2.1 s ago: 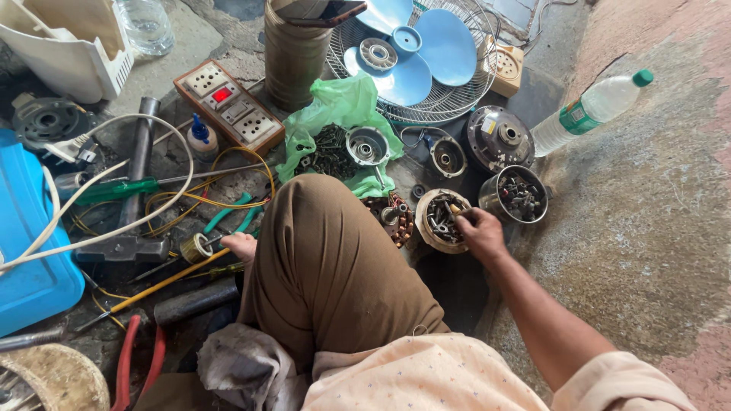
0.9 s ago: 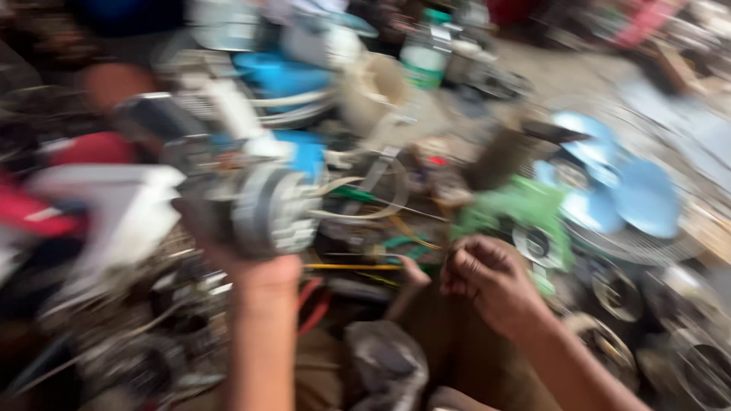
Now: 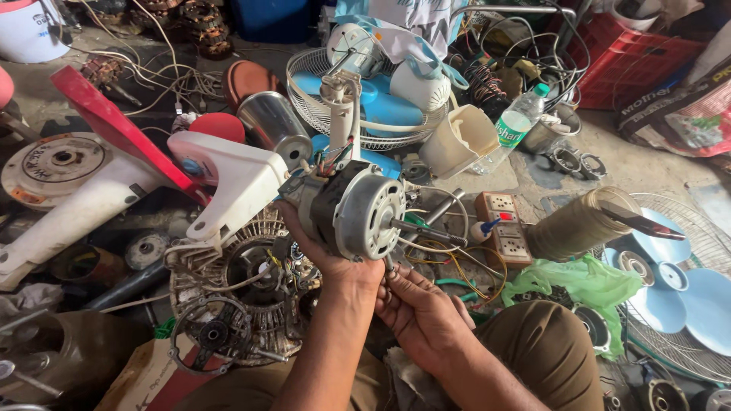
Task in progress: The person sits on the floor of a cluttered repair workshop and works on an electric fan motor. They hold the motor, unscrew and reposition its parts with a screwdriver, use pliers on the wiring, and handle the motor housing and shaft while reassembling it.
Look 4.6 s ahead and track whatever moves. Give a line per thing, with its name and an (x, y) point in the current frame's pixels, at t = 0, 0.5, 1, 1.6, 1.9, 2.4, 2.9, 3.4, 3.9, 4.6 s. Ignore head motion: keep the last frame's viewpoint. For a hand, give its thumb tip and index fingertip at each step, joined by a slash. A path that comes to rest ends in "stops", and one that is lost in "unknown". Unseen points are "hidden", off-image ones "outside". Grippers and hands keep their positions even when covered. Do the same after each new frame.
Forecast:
metal fan motor with shaft: (359, 212) (364, 209) (382, 189) (362, 195) (367, 200) (403, 208) (436, 166) (440, 93) (430, 61) (409, 43)
white fan stand with blue base: (345, 158) (345, 158) (345, 158) (345, 158) (345, 158) (345, 158) (348, 194) (353, 188) (342, 188) (339, 181)
small metal pin: (389, 263) (390, 258) (402, 243) (400, 237) hidden hidden hidden hidden hidden hidden
left hand: (278, 210)/(323, 170) (278, 203)/(322, 165) (302, 186)/(351, 160) (295, 199)/(345, 168) (301, 202)/(353, 165) (337, 180)/(375, 167) (373, 111)/(392, 135) (365, 107)/(333, 75) (403, 133)/(395, 102) (405, 140)/(396, 99)
right hand: (396, 272)/(383, 264) (405, 264)/(390, 259) (417, 247)/(402, 246) (419, 246)/(410, 241) (412, 246)/(407, 229) (473, 256)/(430, 211) (486, 167)/(430, 172) (483, 87)/(422, 94) (469, 57)/(415, 63) (419, 30)/(401, 52)

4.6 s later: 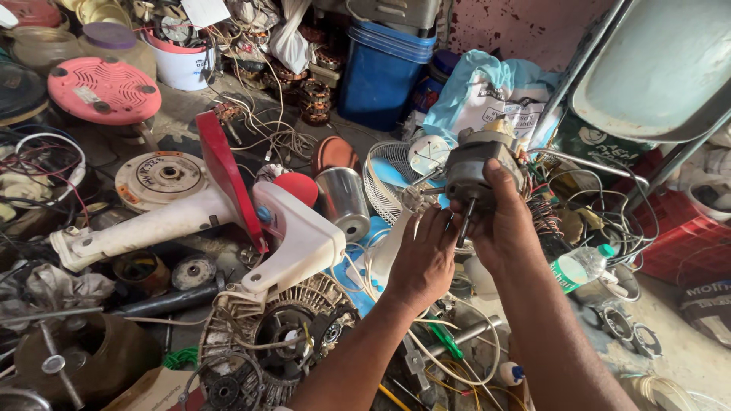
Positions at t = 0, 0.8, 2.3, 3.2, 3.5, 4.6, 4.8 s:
metal fan motor with shaft: (483, 171) (450, 148) (437, 297) (445, 295) (473, 299) (495, 190) (485, 175)
white fan stand with blue base: (377, 268) (393, 282) (372, 281) (392, 287) (390, 288) (385, 276) (389, 269)
left hand: (452, 251)/(456, 212) (408, 234)/(398, 201) (374, 186)/(359, 175) (410, 231)/(409, 218) (419, 251)/(426, 238) (458, 245)/(468, 215) (464, 249)/(466, 218)
right hand: (496, 166)/(473, 175) (446, 145)/(464, 147) (464, 323)/(424, 304) (476, 321)/(423, 302) (513, 328)/(449, 294) (529, 187)/(487, 183) (513, 168)/(479, 169)

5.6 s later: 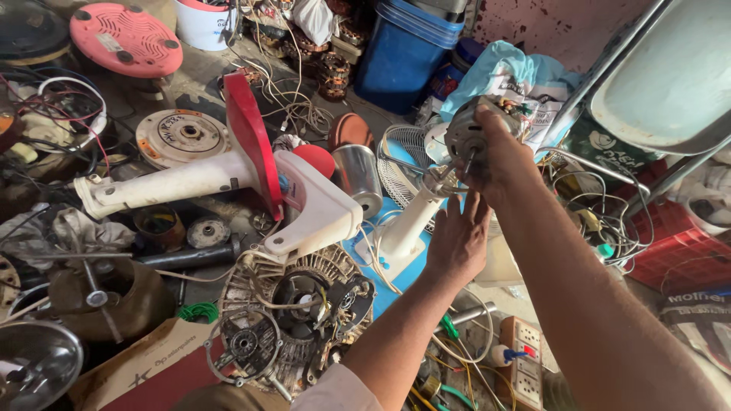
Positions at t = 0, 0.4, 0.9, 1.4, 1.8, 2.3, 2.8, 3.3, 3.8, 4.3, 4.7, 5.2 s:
metal fan motor with shaft: (480, 137) (463, 159) (460, 153) (455, 152) (453, 159) (453, 163) (443, 143) (440, 174) (449, 188) (449, 205) (503, 202) (489, 201)
white fan stand with blue base: (394, 245) (392, 250) (400, 263) (401, 261) (401, 260) (401, 257) (400, 258) (410, 258) (411, 267) (407, 274) (419, 280) (419, 280)
small round black and metal fan part: hidden hidden (456, 268) (456, 268) (456, 268) (456, 268) (456, 268) (458, 268) (446, 281) hidden hidden hidden
left hand: (473, 237)/(484, 187) (460, 243)/(469, 211) (431, 201)/(431, 156) (427, 199)/(415, 167) (419, 208)/(412, 174) (417, 213)/(410, 173) (420, 193)/(408, 169) (401, 230)/(407, 197) (404, 243)/(408, 205) (402, 241)/(414, 216) (375, 203)/(383, 179) (373, 184)/(370, 182)
right hand: (481, 112)/(476, 128) (462, 135)/(462, 153) (501, 159)/(482, 174) (413, 209)/(423, 173) (404, 205)/(425, 173) (417, 216)/(429, 194) (407, 351)/(428, 307) (439, 304)/(453, 282) (451, 295)/(454, 291) (491, 269)/(511, 238) (491, 207)/(506, 178) (485, 209)/(498, 183)

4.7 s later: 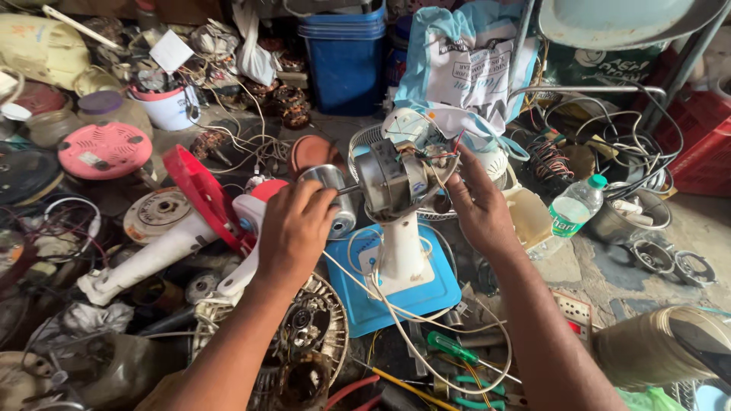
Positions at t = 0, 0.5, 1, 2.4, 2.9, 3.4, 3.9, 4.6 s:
metal fan motor with shaft: (394, 179) (395, 181) (395, 180) (405, 195) stops
left hand: (330, 213)/(325, 188) (329, 195)/(327, 193) (351, 189)/(344, 162) (416, 155)/(415, 150) (422, 156)/(415, 141) (450, 178)/(440, 169) (453, 149)/(438, 154) (386, 149)/(383, 151)
right hand: (448, 178)/(458, 142) (445, 181)/(454, 150) (447, 182)/(453, 150) (451, 153)/(458, 152) (463, 153)/(465, 150) (464, 147)/(469, 153) (400, 339)/(391, 322) (323, 405)/(323, 382)

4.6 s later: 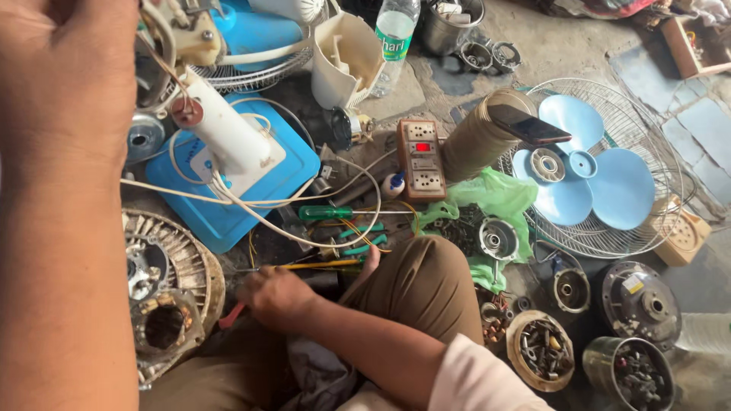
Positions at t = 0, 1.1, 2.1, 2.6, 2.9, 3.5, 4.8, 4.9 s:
red-handled wire cutters: hidden outside (402, 242) (389, 219) (348, 130) (244, 112) (421, 26) (362, 169)
left hand: outside/(133, 6) outside (362, 338)/(374, 307) (249, 163)/(212, 128) (222, 78)/(207, 68) (235, 83)/(230, 69) (217, 78)/(215, 71) (211, 75)/(209, 65)
right hand: (255, 312)/(246, 295) (318, 193)/(312, 177) (374, 184)/(358, 164) (387, 206)/(367, 179) (356, 145)/(350, 71) (309, 127)/(262, 18) (423, 39)/(422, 26) (364, 174)/(360, 156)

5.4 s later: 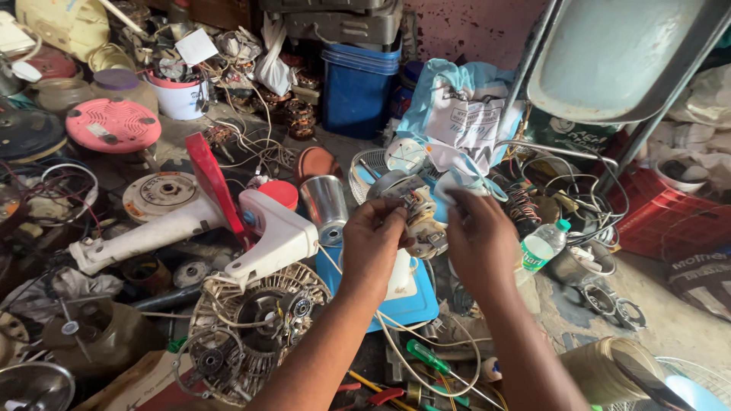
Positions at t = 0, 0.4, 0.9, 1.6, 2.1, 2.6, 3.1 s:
left hand: (403, 210)/(403, 206) (411, 212)/(411, 207) (410, 208)/(405, 187) (417, 211)/(412, 195) (419, 211)/(416, 194) (417, 213)/(412, 195) (414, 211)/(409, 193)
right hand: (448, 222)/(447, 207) (429, 212)/(434, 204) (436, 233)/(422, 204) (445, 197)/(438, 182) (439, 208)/(437, 207) (432, 203)/(432, 206) (426, 201)/(424, 206)

